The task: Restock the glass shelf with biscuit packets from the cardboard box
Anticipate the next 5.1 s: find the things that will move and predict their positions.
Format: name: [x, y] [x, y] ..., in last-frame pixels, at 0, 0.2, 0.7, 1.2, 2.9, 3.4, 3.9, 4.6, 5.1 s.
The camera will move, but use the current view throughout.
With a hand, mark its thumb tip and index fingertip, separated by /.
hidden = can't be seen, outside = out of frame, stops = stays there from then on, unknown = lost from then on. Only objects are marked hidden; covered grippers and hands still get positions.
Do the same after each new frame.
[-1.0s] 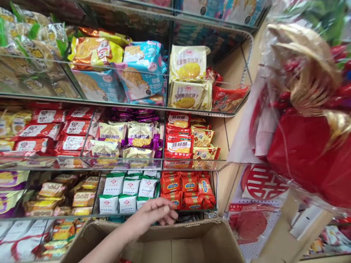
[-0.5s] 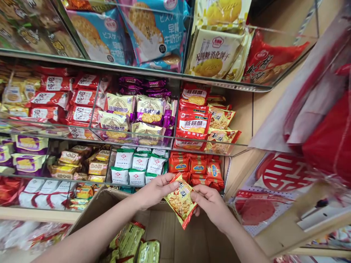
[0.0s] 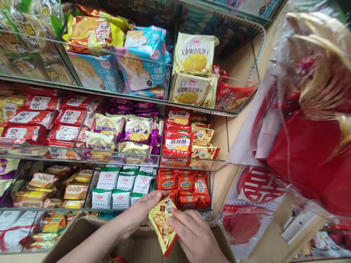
yellow biscuit packet with red edges: [164, 224] [201, 182] hidden hidden hidden hidden hidden hidden hidden
yellow biscuit packet with red edges: hidden hidden hidden hidden hidden [156, 243] [171, 219] [171, 215] [207, 179]
left hand: [163, 192]/[167, 195] [163, 195]/[166, 201] [165, 204]/[167, 207] [167, 211]/[168, 209] [170, 216]/[170, 211] [155, 189]/[168, 206] [167, 202]/[173, 207] [165, 218]/[170, 192] [164, 205]/[168, 198]
right hand: [180, 235]/[167, 221] [215, 196]/[211, 176] [209, 122]/[203, 118] [209, 123]/[205, 123] unknown

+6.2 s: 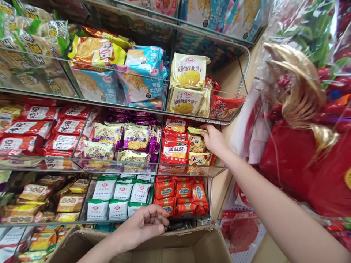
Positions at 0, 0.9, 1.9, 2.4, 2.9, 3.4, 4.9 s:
yellow biscuit packet with red edges: hidden hidden hidden hidden hidden [160, 239] [223, 137]
left hand: [166, 229]/[168, 218] [166, 228]/[168, 219] [169, 225]/[171, 218] [168, 232]/[171, 221] [161, 211]/[167, 214] [165, 206]/[170, 211] [162, 215]/[163, 214]
right hand: [204, 132]/[200, 127] [207, 134]/[200, 129] [185, 190]/[184, 193] outside unknown

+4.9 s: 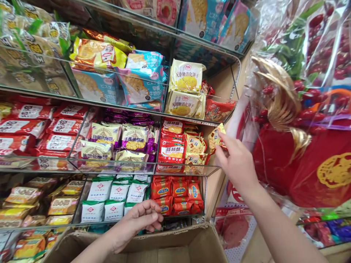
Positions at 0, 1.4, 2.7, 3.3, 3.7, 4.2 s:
yellow biscuit packet with red edges: [217, 138] [202, 137] [204, 144] hidden hidden hidden
left hand: [160, 214]/[160, 212] [161, 227]/[161, 222] [161, 224]/[161, 220] stops
right hand: [218, 147]/[218, 134] [210, 134]/[208, 133] [206, 143]/[203, 141] [196, 157]/[190, 145] [195, 163]/[192, 145] [199, 150]/[195, 146]

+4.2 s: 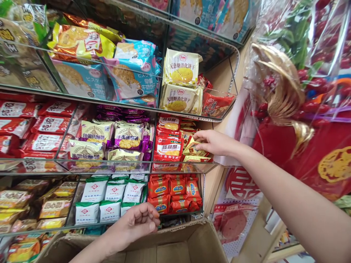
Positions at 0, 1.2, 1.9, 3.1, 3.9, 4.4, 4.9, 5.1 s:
yellow biscuit packet with red edges: hidden hidden hidden hidden hidden [159, 229] [163, 225] [167, 224]
left hand: [156, 225]/[157, 220] [156, 226]/[158, 220] [160, 235]/[160, 224] [158, 225]/[157, 220] [154, 217]/[156, 217] [159, 219]/[165, 212] [155, 214]/[163, 209] [157, 211]/[164, 212]
right hand: [196, 148]/[192, 143] [187, 144]/[190, 139] [192, 143]/[190, 136] unknown

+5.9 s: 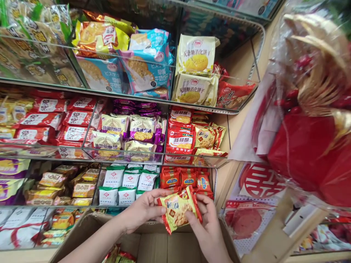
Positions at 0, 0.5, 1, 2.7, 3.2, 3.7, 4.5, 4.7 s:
yellow biscuit packet with red edges: [180, 209] [217, 136] [204, 141] [207, 144] stops
left hand: [170, 210]/[172, 194] [167, 204]/[170, 198] [167, 207]/[170, 201] [169, 208]/[171, 201] [169, 209]/[171, 201] [166, 199]/[172, 201] [167, 209]/[172, 194] [170, 213]/[172, 192]
right hand: [190, 214]/[195, 200] [230, 142]/[235, 124] [212, 142]/[208, 135] unknown

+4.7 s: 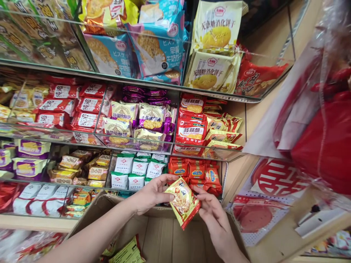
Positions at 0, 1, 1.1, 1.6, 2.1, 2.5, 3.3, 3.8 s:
yellow biscuit packet with red edges: [183, 202] [217, 114] [213, 113] [215, 116] [225, 114] [217, 118] [220, 120] [213, 121]
left hand: [176, 200]/[179, 181] [172, 193]/[176, 187] stops
right hand: [200, 208]/[196, 201] [228, 121]/[222, 108] [221, 119]/[217, 110] [220, 119]/[216, 113] [245, 122]/[236, 118] [230, 128]/[225, 133] [234, 121]/[223, 114] [213, 129]/[210, 116]

